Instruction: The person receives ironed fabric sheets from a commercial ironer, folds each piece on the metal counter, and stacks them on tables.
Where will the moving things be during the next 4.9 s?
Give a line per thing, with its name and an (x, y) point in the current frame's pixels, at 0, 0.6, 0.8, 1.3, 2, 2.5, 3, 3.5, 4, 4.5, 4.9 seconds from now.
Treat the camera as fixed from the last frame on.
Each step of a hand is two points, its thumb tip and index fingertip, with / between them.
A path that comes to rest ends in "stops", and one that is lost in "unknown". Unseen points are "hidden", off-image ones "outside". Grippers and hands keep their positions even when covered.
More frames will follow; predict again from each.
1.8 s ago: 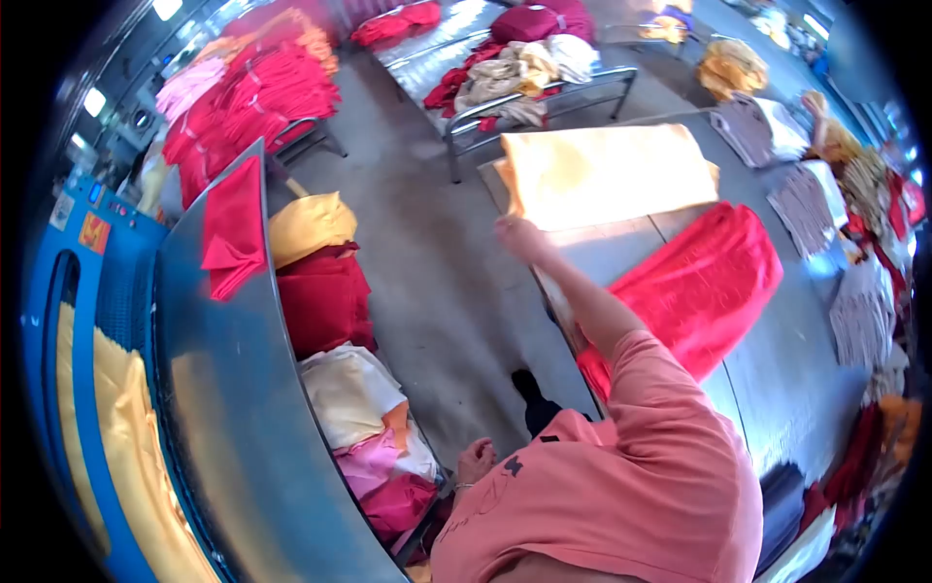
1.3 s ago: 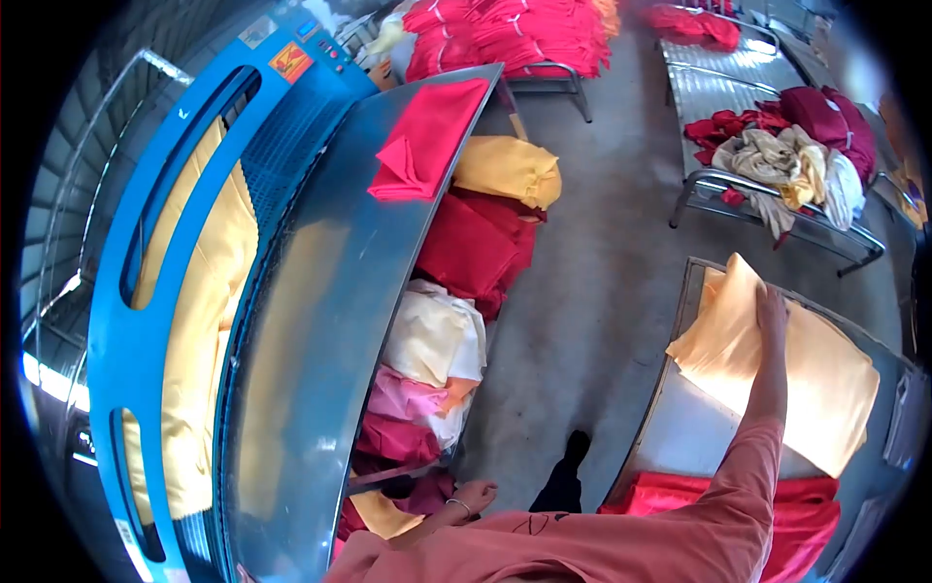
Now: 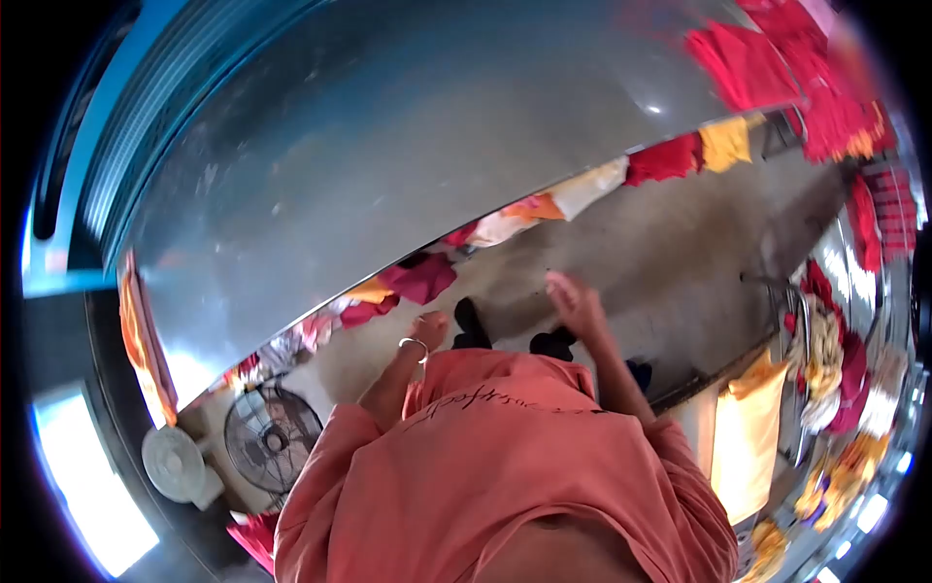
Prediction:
yellow satin tablecloth: outside outside outside outside outside outside outside (379, 50) (370, 73) (315, 119) (339, 109)
left hand: (445, 324)/(445, 321) (383, 307)/(379, 295) (375, 255)/(363, 240) (383, 233)/(365, 215) (313, 158)/(314, 151) (293, 60)/(293, 54) (313, 64)/(311, 54) (265, 243)/(264, 230) (518, 134)/(510, 102) (198, 258)/(199, 258) (209, 180)/(220, 170)
right hand: (556, 287)/(556, 275) (516, 167)/(513, 148) (521, 173)/(514, 158) (532, 159)/(529, 144) (458, 70)/(462, 55) (460, 66)/(461, 53) (462, 60)/(463, 45) (624, 61)/(618, 58) outside (445, 102)/(442, 88) (630, 135)/(637, 136)

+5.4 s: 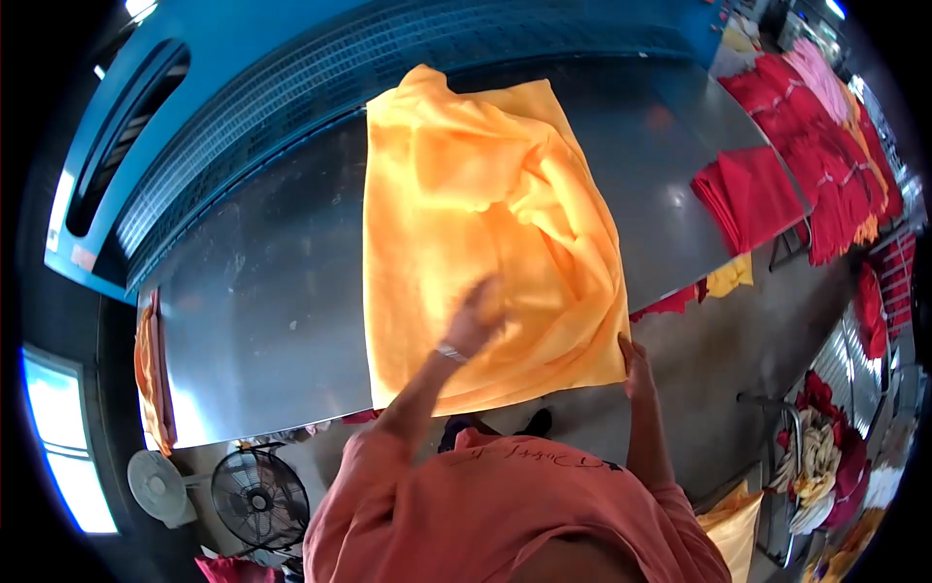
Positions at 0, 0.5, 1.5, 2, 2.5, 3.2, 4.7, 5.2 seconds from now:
yellow satin tablecloth: (488, 248) (523, 257) (498, 219) (544, 274) (708, 494) (723, 578) (736, 551) (736, 551)
left hand: (505, 313)/(492, 278) (334, 350)/(328, 316) (320, 219)/(321, 212) (413, 244)/(424, 255) (679, 429)/(686, 410) (732, 544)/(738, 529) (648, 436)/(646, 431) (646, 369)/(642, 367)
right hand: (626, 335)/(613, 339) (673, 339)/(663, 331) (669, 229)/(677, 227) (624, 296)/(622, 288) (749, 543)/(754, 538) outside outside (688, 321)/(692, 324)

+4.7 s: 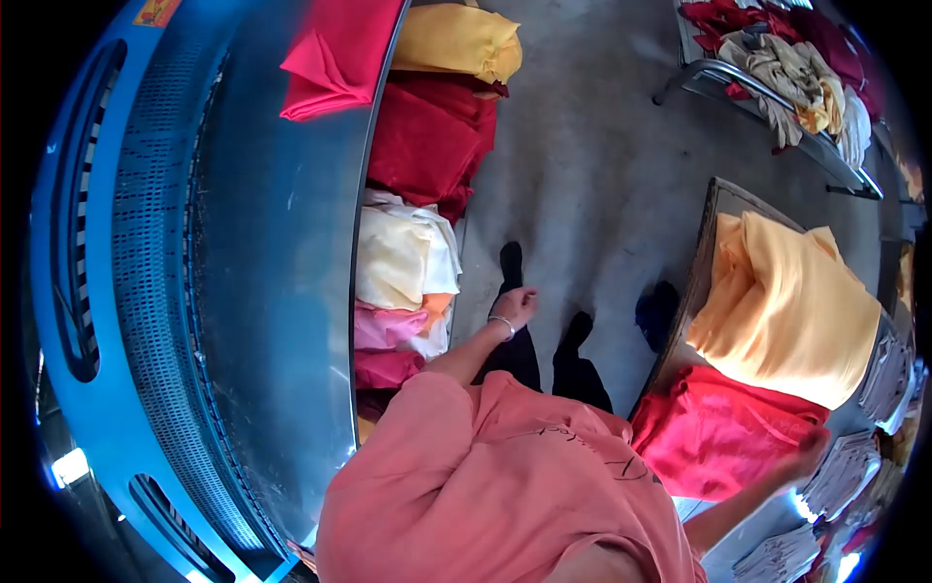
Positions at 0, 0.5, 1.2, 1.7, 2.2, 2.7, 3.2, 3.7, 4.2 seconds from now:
red patterned tablecloth: (430, 146) (430, 146) (421, 143) (480, 328) (485, 436) outside (735, 535) (601, 557) hidden
white scalloped tablecloth: (207, 357) (207, 357) (207, 357) (207, 357) (207, 357) (207, 357) (207, 357) (207, 357) (230, 363)
left hand: (534, 299)/(532, 291) (478, 239)/(480, 237) (420, 192)/(434, 193) (460, 371)/(459, 353) (400, 439)/(408, 419) (634, 533)/(644, 520) (654, 456)/(665, 432) (385, 436)/(382, 422) (229, 400)/(220, 398)
right hand: (819, 437)/(823, 427) (477, 142)/(487, 135) (431, 185)/(432, 186) (541, 324)/(527, 328) (569, 379)/(587, 356) (758, 570)/(767, 564) (696, 463)/(718, 460) (421, 437)/(416, 424) (289, 393)/(276, 386)

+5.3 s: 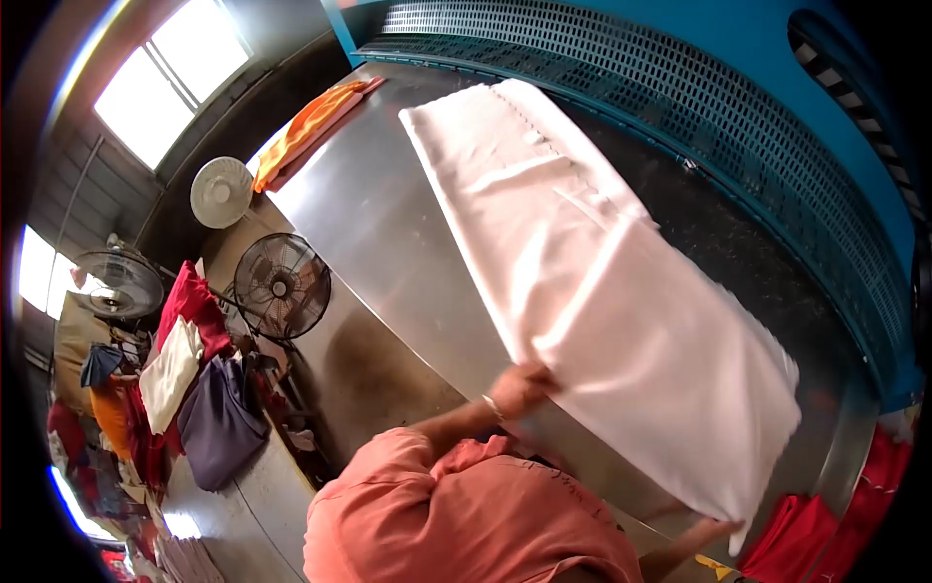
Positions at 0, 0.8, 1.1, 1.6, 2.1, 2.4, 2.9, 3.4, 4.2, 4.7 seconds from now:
white scalloped tablecloth: (612, 299) (550, 270) (587, 293) (534, 281) (471, 233) (367, 155) (330, 157) stops
grey satin tablecloth: (609, 118) (609, 118) (609, 118) (609, 118) (609, 118) (609, 118) (609, 118) (665, 152) (537, 203) (567, 272)
left hand: (544, 394)/(557, 389) (402, 196)/(380, 192) (511, 263)/(519, 264) (436, 317)/(431, 309) (391, 237)/(396, 231) (305, 186)/(306, 184) (433, 144)/(441, 135) (600, 130)/(602, 127) (374, 227)/(382, 220) (559, 388)/(581, 364)
right hand: (741, 507)/(752, 505) (633, 435)/(645, 435) (642, 413)/(642, 412) (627, 331)/(620, 330) (502, 170)/(503, 176) (382, 118)/(381, 125) (602, 272)/(615, 266) (622, 292)/(638, 289) (663, 334)/(648, 337) (722, 448)/(735, 442)

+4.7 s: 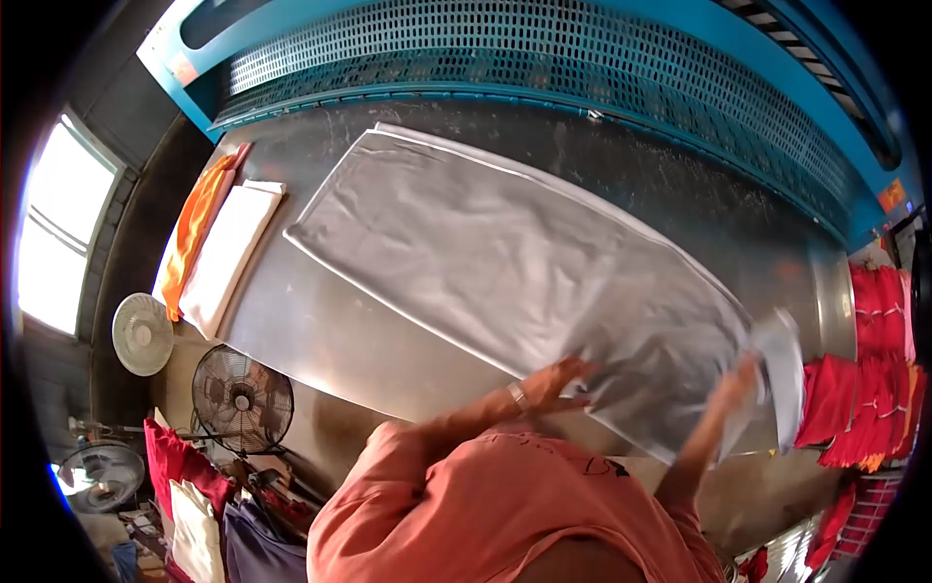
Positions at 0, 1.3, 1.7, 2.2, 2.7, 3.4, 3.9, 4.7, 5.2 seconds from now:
grey satin tablecloth: (532, 277) (503, 262) (443, 331) (362, 417) outside stops
left hand: (585, 398)/(594, 366) (513, 347)/(499, 349) (389, 423)/(354, 419) (324, 499)/(316, 480) outside (295, 497)/(283, 482) (375, 355)/(359, 337) (381, 355)/(369, 338) (420, 358)/(414, 340)
right hand: (736, 366)/(744, 356) (522, 280)/(509, 258) (556, 252)/(560, 252) (346, 418)/(351, 403) outside (327, 453)/(328, 448) (607, 367)/(613, 355) (621, 371)/(627, 359) (629, 369)/(634, 361)

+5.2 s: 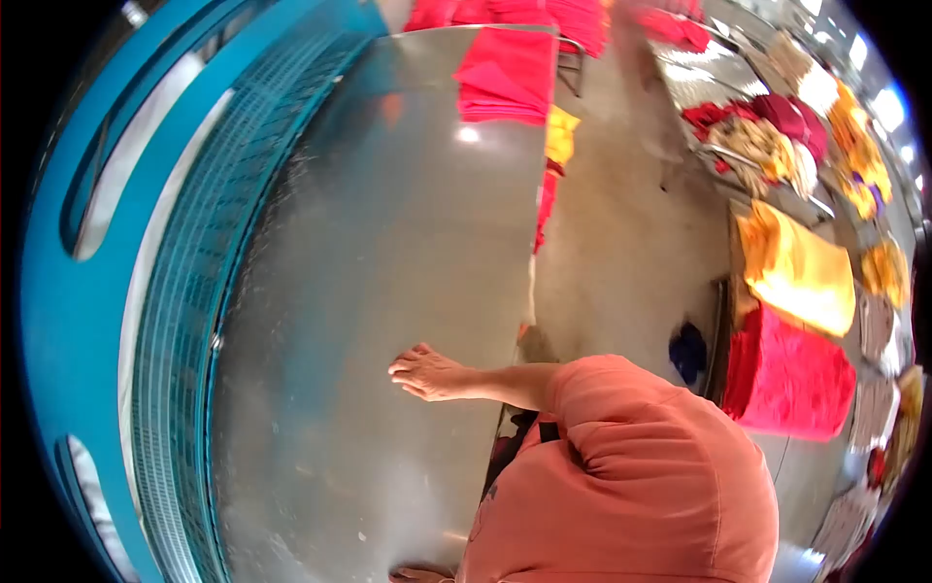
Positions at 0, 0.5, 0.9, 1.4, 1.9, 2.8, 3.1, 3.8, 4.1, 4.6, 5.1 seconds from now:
grey satin tablecloth: (692, 565) (692, 565) (692, 565) (692, 565) (692, 565) (698, 558) (708, 565) (729, 554) (745, 553) hidden hidden
grey satin tablecloth: (149, 255) (149, 255) (149, 255) (149, 255) (149, 255) (149, 255) (149, 255) (149, 255) (149, 255) (149, 255) (212, 438)
left hand: (404, 554)/(389, 556) (415, 542)/(400, 533) (446, 540)/(436, 529) (622, 488)/(631, 473) (610, 470)/(622, 460) (744, 550)/(753, 550) (748, 554)/(761, 544) (695, 561)/(683, 559) (658, 491)/(656, 484) (283, 450)/(274, 443) (274, 425)/(270, 420)
right hand: (406, 387)/(398, 381) (411, 406)/(405, 399) (620, 425)/(626, 412) (784, 415)/(778, 420) (771, 433)/(773, 435) outside outside (765, 549)/(774, 547) (738, 485)/(750, 473) (423, 447)/(412, 435) (410, 443)/(398, 433)

